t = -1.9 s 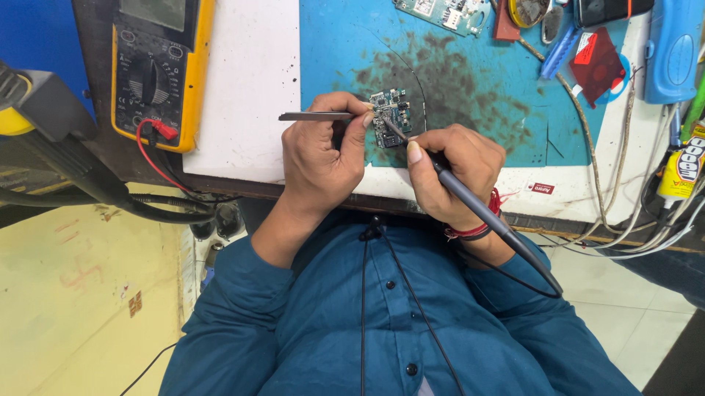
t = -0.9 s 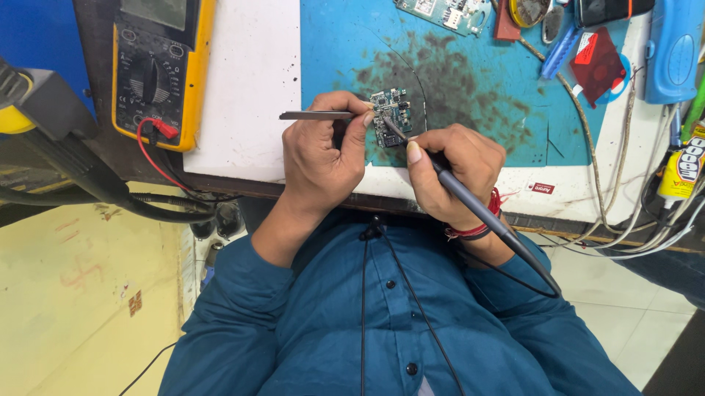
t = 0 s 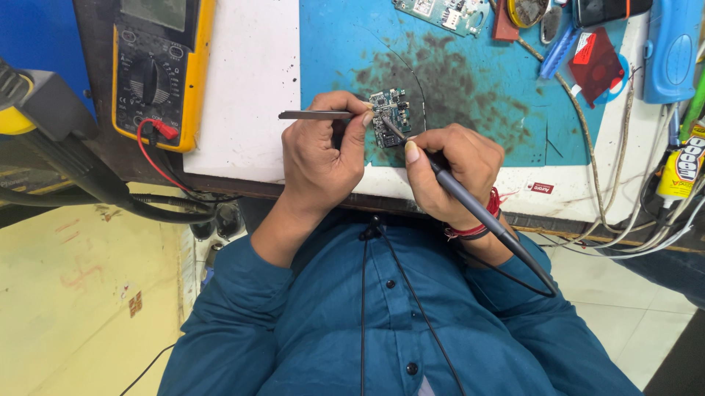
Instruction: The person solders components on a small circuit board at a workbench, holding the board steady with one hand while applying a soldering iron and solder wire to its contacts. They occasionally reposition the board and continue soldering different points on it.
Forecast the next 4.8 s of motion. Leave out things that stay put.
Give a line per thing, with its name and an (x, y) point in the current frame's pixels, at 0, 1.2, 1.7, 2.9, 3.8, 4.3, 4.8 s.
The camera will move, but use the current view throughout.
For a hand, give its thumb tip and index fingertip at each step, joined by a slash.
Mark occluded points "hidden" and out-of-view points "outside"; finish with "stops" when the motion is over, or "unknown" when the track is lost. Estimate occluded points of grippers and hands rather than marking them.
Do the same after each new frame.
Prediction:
grey soldering iron: (456, 188) (455, 189) (455, 189) (455, 190) (459, 171) (467, 184) (461, 183)
right hand: (412, 144)/(419, 145) (414, 145)/(419, 149) (414, 147)/(419, 148) (414, 146)/(419, 149) (417, 133)/(441, 120) (412, 140)/(422, 141) (406, 140)/(417, 141)

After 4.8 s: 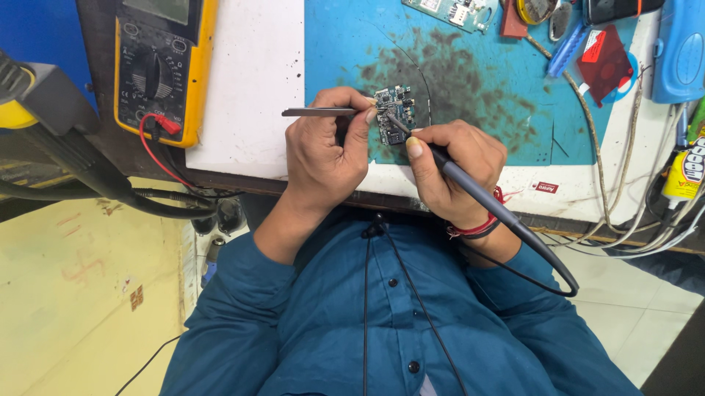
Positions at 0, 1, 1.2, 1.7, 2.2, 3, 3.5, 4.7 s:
grey soldering iron: (465, 181) (464, 183) (463, 182) (468, 182) (424, 148) (472, 170) (472, 183) (471, 184)
right hand: (411, 137)/(421, 139) (409, 138)/(418, 140) (409, 138)/(418, 140) (419, 137)/(424, 129) (381, 143)/(415, 91) (437, 136)/(444, 118) (424, 145)/(427, 141) (422, 147)/(426, 142)

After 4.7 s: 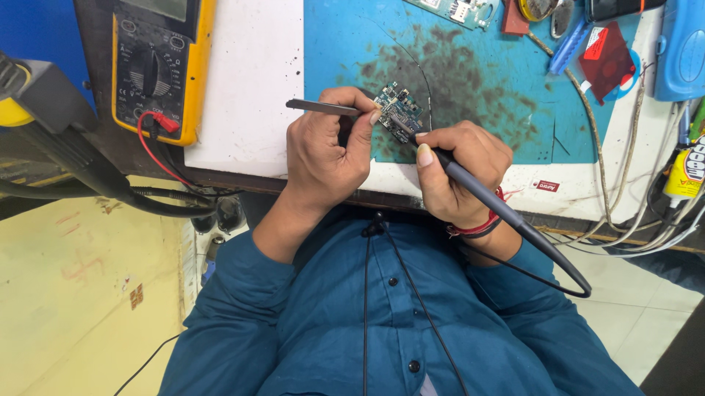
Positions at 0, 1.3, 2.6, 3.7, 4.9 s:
grey soldering iron: (471, 183) (470, 184) (476, 183) (469, 162) (477, 174)
right hand: (423, 145)/(426, 140) (422, 146)/(427, 141) (430, 144)/(433, 139) (437, 139)/(456, 117) (435, 141)/(441, 147)

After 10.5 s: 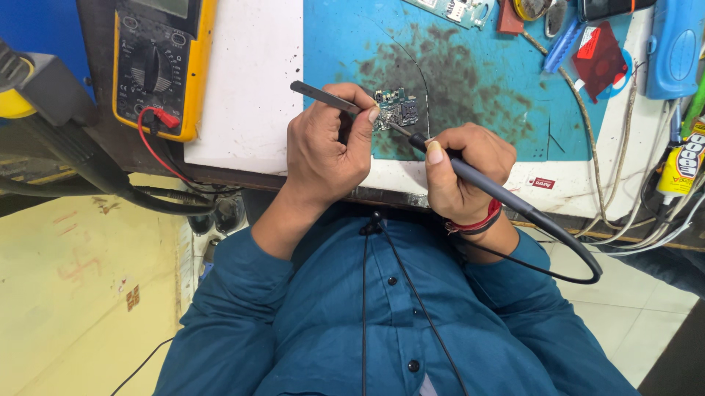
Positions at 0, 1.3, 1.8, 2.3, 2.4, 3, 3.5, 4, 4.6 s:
grey soldering iron: (474, 175) (471, 176) (472, 176) (473, 176) (472, 176) (472, 176) (471, 176) (470, 177) (466, 136)
right hand: (431, 142)/(438, 148) (431, 143)/(438, 149) (431, 141)/(439, 149) (431, 142)/(440, 147) (431, 141)/(440, 148) (431, 141)/(440, 148) (430, 141)/(440, 148) (430, 142)/(437, 148) (442, 123)/(463, 98)

